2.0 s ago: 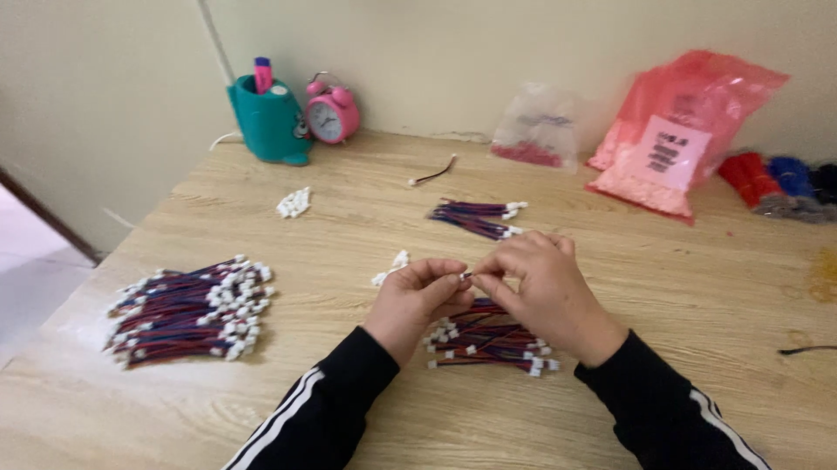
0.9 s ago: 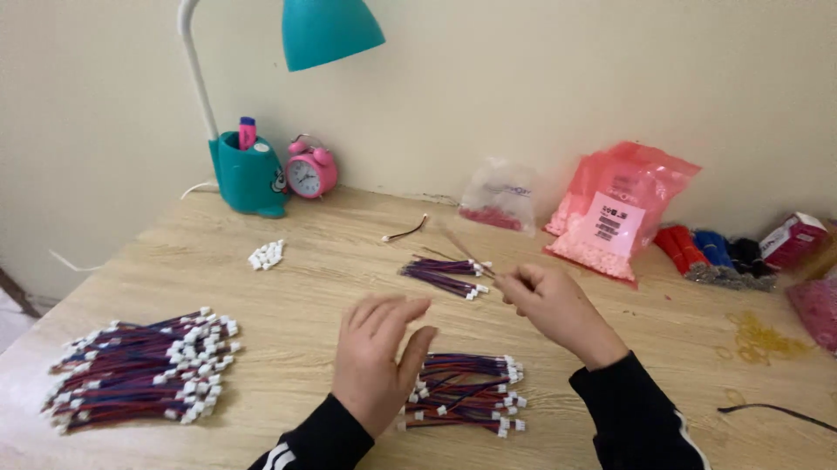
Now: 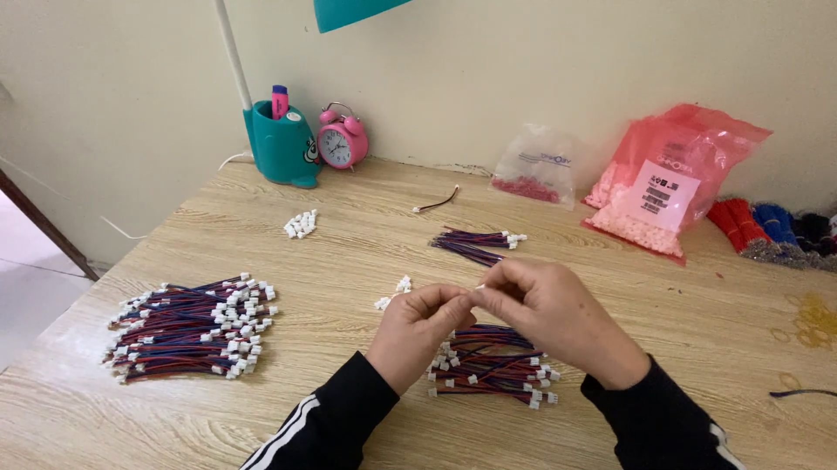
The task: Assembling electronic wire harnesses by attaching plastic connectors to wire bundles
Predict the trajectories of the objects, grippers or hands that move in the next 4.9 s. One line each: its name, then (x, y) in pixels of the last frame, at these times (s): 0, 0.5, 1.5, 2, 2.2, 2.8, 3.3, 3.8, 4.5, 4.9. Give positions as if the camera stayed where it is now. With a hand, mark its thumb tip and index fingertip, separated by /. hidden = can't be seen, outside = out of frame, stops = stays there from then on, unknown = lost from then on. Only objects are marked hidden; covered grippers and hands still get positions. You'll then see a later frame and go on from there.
red and blue wire harness: (463, 294) (490, 280) (476, 294) (475, 289) (470, 296) (471, 293) (471, 293) (470, 300) (479, 304) (479, 306)
left hand: (469, 300)/(475, 305) (453, 298)/(457, 300) (456, 294)/(459, 292) (448, 290)/(455, 294) (450, 288)/(452, 291) (447, 284)/(457, 286) (455, 293)/(456, 289) (455, 294)/(457, 295) (413, 277)/(401, 264) (411, 279)/(407, 273)
right hand: (473, 295)/(483, 305) (531, 263)/(539, 250) (486, 295)/(487, 302) (479, 285)/(472, 283) (472, 293)/(462, 295) (476, 299)/(475, 303) (473, 299)/(473, 305) (473, 301)/(472, 305) (476, 302)/(478, 307) (477, 302)/(478, 310)

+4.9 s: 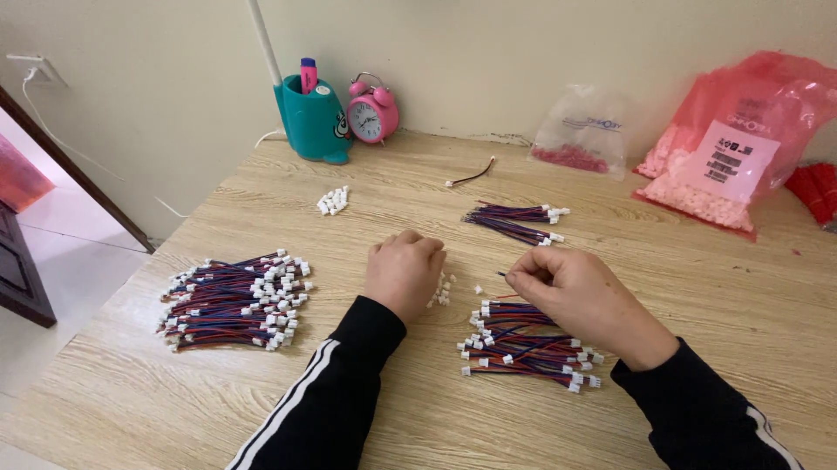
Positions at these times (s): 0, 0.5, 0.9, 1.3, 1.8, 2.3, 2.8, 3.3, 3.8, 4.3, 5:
small white plastic connector: (477, 289) (482, 281) (487, 275) (491, 269) (499, 278) (500, 277) (502, 280) (503, 274) (492, 271) stops
left hand: (443, 255)/(440, 248) (482, 297)/(480, 289) (481, 268)/(483, 254) (486, 272)/(493, 259) (493, 279)/(499, 268) (492, 279)/(499, 267) (494, 281)/(499, 272) (495, 278)/(500, 270) (484, 270)/(490, 261) stops

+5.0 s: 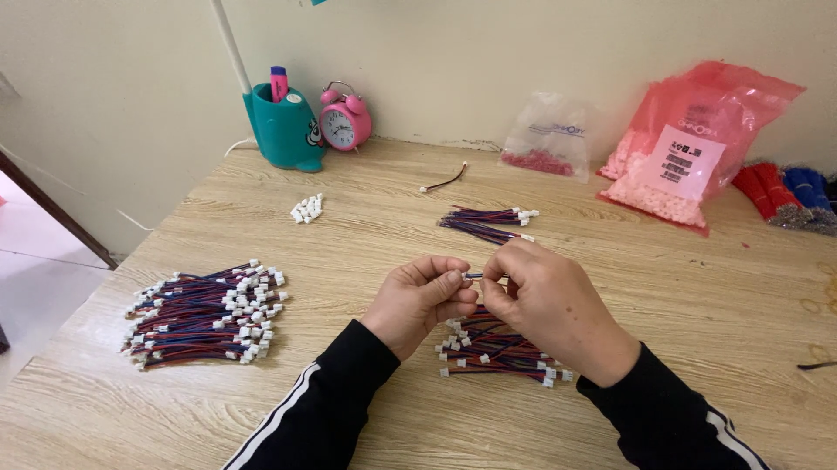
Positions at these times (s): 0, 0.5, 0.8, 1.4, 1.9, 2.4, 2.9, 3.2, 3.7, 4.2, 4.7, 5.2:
red and blue wire harness: (480, 278) (480, 278) (479, 276) (491, 325) (517, 325) (517, 325) hidden hidden hidden hidden hidden hidden
small white plastic connector: (464, 277) (470, 278) (465, 274) (459, 323) hidden hidden hidden hidden hidden hidden hidden hidden
red and blue wire harness: hidden hidden hidden hidden (484, 234) (479, 234) (494, 246) (494, 244) (501, 244) (479, 281) (501, 260) (479, 289)
left hand: (458, 275)/(464, 269) (465, 277)/(470, 272) (462, 275)/(466, 269) (451, 305)/(459, 296) (485, 318)/(484, 322) (481, 319)/(481, 322) (480, 317)/(481, 316) (477, 313)/(477, 312) (467, 294)/(474, 284) (483, 287)/(481, 265) (457, 271)/(466, 270) (468, 289)/(467, 303)
right hand: (485, 281)/(493, 287) (483, 278)/(491, 286) (480, 279)/(482, 280) (511, 319)/(506, 327) (525, 251)/(526, 252) (506, 249)/(512, 241) (526, 261)/(530, 254) (524, 251)/(528, 264) (529, 240)/(529, 246) (496, 286)/(489, 261) (557, 252)/(554, 219) (480, 288)/(489, 293)

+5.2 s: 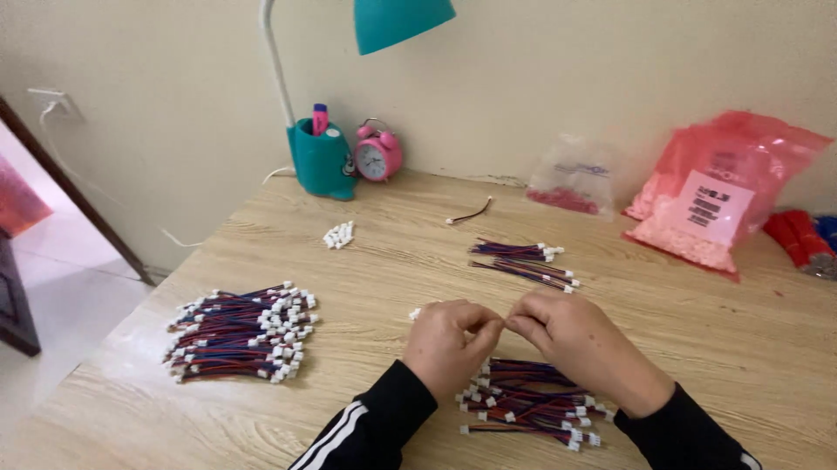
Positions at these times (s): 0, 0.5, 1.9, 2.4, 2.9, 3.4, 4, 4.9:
red and blue wire harness: (505, 322) (510, 308) (518, 321) (514, 322) (511, 321) (509, 318) (506, 329) (612, 399)
left hand: (495, 322)/(493, 336) (493, 308)/(492, 313) (464, 323)/(461, 302) (457, 314)/(455, 308) (485, 297)/(490, 303) (483, 297)/(488, 311) (490, 308)/(489, 320) (603, 374)/(592, 386)
right hand: (506, 322)/(514, 327) (515, 307)/(526, 319) (515, 313)/(512, 319) (513, 317)/(511, 325) (511, 317)/(514, 330) (509, 314)/(513, 326) (505, 320)/(515, 333) (615, 408)/(612, 402)

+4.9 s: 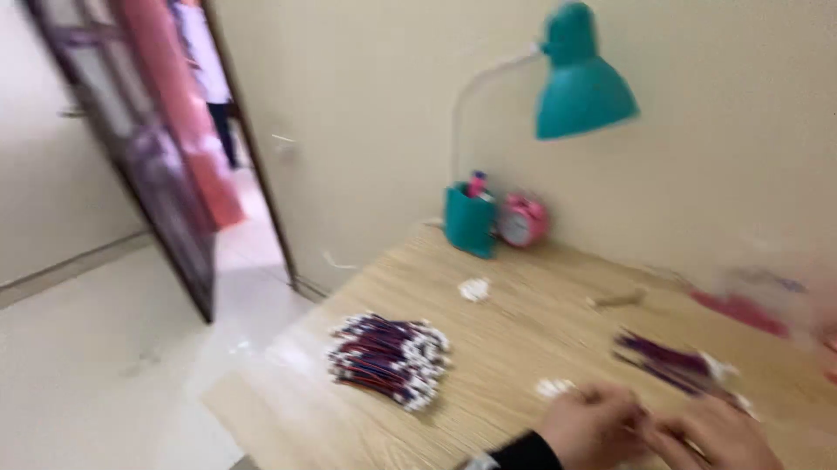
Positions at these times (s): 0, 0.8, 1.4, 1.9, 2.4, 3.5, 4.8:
red and blue wire harness: (649, 426) (539, 332) (535, 330) (533, 331) (569, 356) hidden hidden
red and blue wire harness: hidden hidden hidden hidden (563, 290) (563, 294) (541, 340)
left hand: (639, 398)/(627, 411) (520, 321)/(518, 309) (518, 322)/(516, 311) (518, 323)/(521, 313) (524, 327)/(528, 323) (549, 329)/(547, 300) (537, 341)/(538, 342)
right hand: (650, 436)/(646, 429) (543, 339)/(552, 341) (536, 336)/(546, 338) (537, 333)/(542, 334) (607, 306)/(606, 303) (600, 310)/(597, 291) (547, 340)/(542, 344)

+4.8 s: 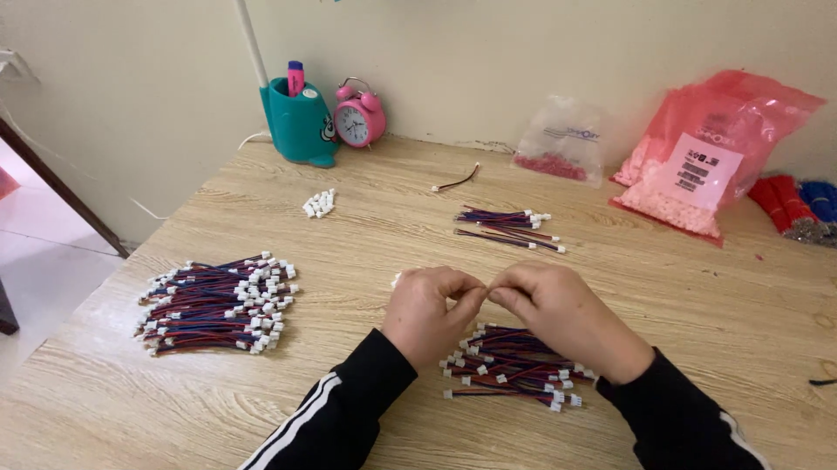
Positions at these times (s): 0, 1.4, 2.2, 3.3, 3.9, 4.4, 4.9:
left hand: (483, 292)/(485, 292) (474, 279)/(479, 280) (478, 280)/(482, 282) (476, 278)/(483, 280) (474, 280)/(478, 283) (410, 258)/(411, 246) (455, 311)/(443, 276)

